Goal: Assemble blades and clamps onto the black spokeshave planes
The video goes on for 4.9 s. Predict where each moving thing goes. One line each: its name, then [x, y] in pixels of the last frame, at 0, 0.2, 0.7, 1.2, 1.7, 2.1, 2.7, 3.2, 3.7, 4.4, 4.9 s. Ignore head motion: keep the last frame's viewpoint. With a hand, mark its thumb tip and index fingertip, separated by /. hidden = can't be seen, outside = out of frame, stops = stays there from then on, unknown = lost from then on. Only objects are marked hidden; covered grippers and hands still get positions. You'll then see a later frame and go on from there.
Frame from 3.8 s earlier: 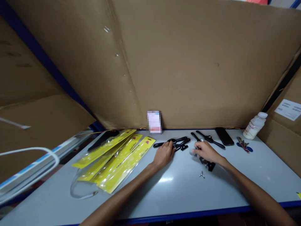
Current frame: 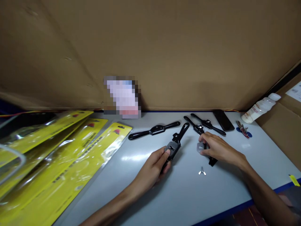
black spokeshave plane: [173, 149] [173, 150] [172, 151] [180, 160] [172, 151] [172, 151] [179, 165] [179, 170] [179, 160] [178, 157] [180, 160]
slotted steel blade: [172, 147] [172, 148] [171, 149] [179, 157] [171, 149] [171, 149] [178, 161] [176, 166] [175, 155] [173, 153] [176, 156]
black clamp plate: [213, 161] [213, 161] [213, 161] [213, 161] [213, 161] [212, 161] [184, 163] [181, 168] [179, 158] [178, 155] [179, 159]
silver wing screw: hidden hidden hidden hidden [196, 146] [196, 147] [196, 147] [196, 147] [196, 147] [194, 149] [187, 151]
left hand: [175, 150]/[168, 162] [176, 150]/[169, 162] [174, 149]/[167, 164] [182, 158]/[172, 170] [175, 150]/[168, 164] [175, 150]/[168, 163] [182, 162]/[174, 174] [178, 170]/[175, 172] [178, 159]/[172, 166] [180, 158]/[171, 166] [181, 161]/[173, 169]
right hand: [203, 151]/[201, 145] [201, 152]/[199, 145] [209, 154]/[210, 153] [194, 153]/[194, 156] [204, 142]/[204, 145] [216, 161]/[214, 162] [186, 157]/[180, 162] [182, 161]/[177, 167] [206, 134]/[203, 137] [196, 147]/[193, 149] [191, 145]/[190, 148]

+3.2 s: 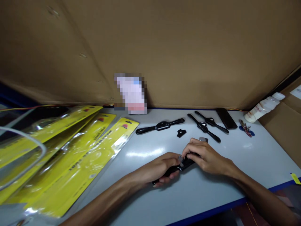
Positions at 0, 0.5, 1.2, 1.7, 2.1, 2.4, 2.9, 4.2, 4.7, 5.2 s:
black spokeshave plane: [184, 163] [183, 154] [183, 151] [185, 154] [182, 159] [182, 159] [182, 159] [183, 163] stops
slotted steel blade: [181, 160] [179, 150] [179, 148] [180, 150] hidden hidden hidden hidden hidden hidden
black clamp plate: [187, 161] [184, 152] [184, 149] [184, 152] [182, 158] [182, 159] [182, 160] [184, 163] [184, 161] [181, 163]
silver wing screw: [200, 142] [200, 142] [198, 144] [193, 144] [180, 153] [178, 154] [179, 156] [183, 158] [181, 159] [178, 160]
left hand: [183, 163]/[180, 165] [183, 153]/[177, 159] [185, 152]/[176, 160] [186, 155]/[178, 162] [187, 156]/[178, 164] [186, 157]/[180, 164] [186, 156]/[185, 160] [187, 161]/[188, 161] [184, 159]/[184, 161] [181, 161]/[182, 164]
right hand: [187, 155]/[182, 161] [209, 131]/[207, 133] [199, 143]/[196, 145] [196, 140]/[195, 142] [182, 150]/[179, 154] [185, 152]/[179, 156] [184, 151]/[180, 155] [184, 159]/[180, 155] [183, 152]/[185, 155] [185, 156]/[179, 158]

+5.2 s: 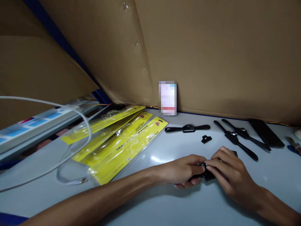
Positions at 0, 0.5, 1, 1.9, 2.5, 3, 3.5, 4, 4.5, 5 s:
silver wing screw: [206, 166] [206, 165] [206, 163] [212, 166] [208, 167] [208, 165] [208, 165] [209, 164] [208, 167] [212, 168]
left hand: [206, 171]/[208, 174] [211, 170]/[213, 173] [209, 169]/[212, 173] [212, 171]/[210, 175] [211, 173]/[209, 177] [212, 170]/[212, 171] [209, 165]/[208, 173] [208, 165]/[208, 173] [212, 175]/[210, 177] [211, 175]/[215, 175]
right hand: [212, 164]/[204, 166] [209, 163]/[204, 166] [209, 164]/[206, 163] [214, 167]/[212, 162] [211, 163]/[209, 168] [213, 165]/[211, 171] [212, 166]/[208, 170] [212, 162]/[207, 165] [211, 165]/[205, 169] [213, 169]/[208, 163]

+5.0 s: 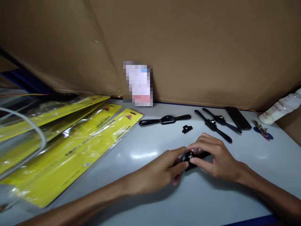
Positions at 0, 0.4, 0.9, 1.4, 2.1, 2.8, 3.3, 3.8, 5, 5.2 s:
black spokeshave plane: [190, 162] [188, 163] [188, 165] [190, 166] [192, 166] [191, 167] [191, 168] [190, 169] stops
black clamp plate: [190, 160] [188, 161] [188, 164] [190, 164] [192, 164] [191, 167] [190, 166] [190, 168] stops
silver wing screw: [191, 156] [190, 158] [188, 157] [191, 160] [193, 161] [191, 162] [190, 163] hidden hidden [188, 164]
left hand: [191, 163]/[195, 161] [188, 158]/[190, 167] [190, 160]/[190, 170] [189, 161]/[191, 173] [190, 163]/[195, 170] [190, 164]/[191, 172] [190, 164]/[188, 175] [191, 165]/[193, 173] [190, 167]/[196, 174] [189, 166]/[198, 171]
right hand: [192, 157]/[187, 152] [187, 161]/[191, 161] [189, 155]/[192, 161] [192, 161]/[186, 161] [194, 155]/[189, 157] [189, 157]/[193, 163] [188, 165]/[191, 164] [191, 164]/[188, 166] [191, 161]/[197, 170] [191, 162]/[198, 173]

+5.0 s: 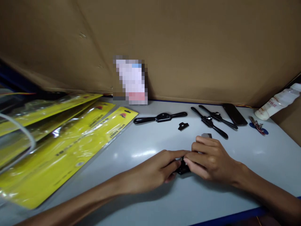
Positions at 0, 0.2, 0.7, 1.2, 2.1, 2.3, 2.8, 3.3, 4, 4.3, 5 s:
black clamp plate: [184, 166] [184, 165] [187, 163] [185, 163] [187, 160] [187, 162] [187, 166] [189, 167] [187, 166] [187, 166] [189, 162]
left hand: [186, 163]/[192, 170] [184, 163]/[194, 167] [184, 163]/[194, 165] [184, 162]/[196, 162] [185, 162]/[193, 157] [186, 165]/[189, 169] [183, 164]/[192, 161] [185, 168]/[181, 176] [186, 164]/[177, 178] [185, 166]/[175, 176] [183, 175]/[193, 156]
right hand: [187, 157]/[193, 166] [186, 159]/[194, 169] [190, 153]/[195, 164] [186, 160]/[196, 171] [191, 157]/[189, 153] [189, 163]/[182, 157] [190, 162]/[187, 155] [190, 165]/[208, 176] [191, 165]/[207, 171] [189, 164]/[208, 169] [204, 164]/[191, 159]

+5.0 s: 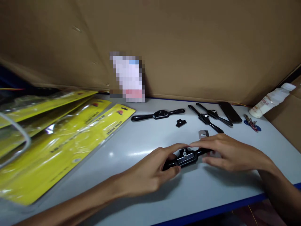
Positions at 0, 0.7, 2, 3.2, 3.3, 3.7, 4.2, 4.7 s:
black spokeshave plane: [186, 158] [185, 159] [185, 163] [186, 160] [188, 157] [204, 117] [197, 118] [197, 118]
black spokeshave plane: [161, 114] [161, 114] [161, 114] [161, 114] [161, 114] [161, 114] [163, 120] [156, 122]
black clamp plate: [186, 156] [185, 157] [185, 161] [186, 158] [188, 155] [205, 116] [198, 116] [198, 116]
left hand: [181, 169]/[190, 151] [177, 171]/[188, 163] [184, 161]/[184, 172] [187, 158]/[190, 160] [181, 141]/[186, 143] [157, 116]/[158, 108] [158, 119]/[156, 123] [161, 117]/[161, 123]
right hand: [201, 158]/[188, 153] [203, 157]/[196, 162] [186, 157]/[203, 162] [183, 147]/[194, 154] [188, 139]/[201, 152] [209, 115]/[210, 124] [205, 125]/[200, 120] [208, 123]/[206, 124]

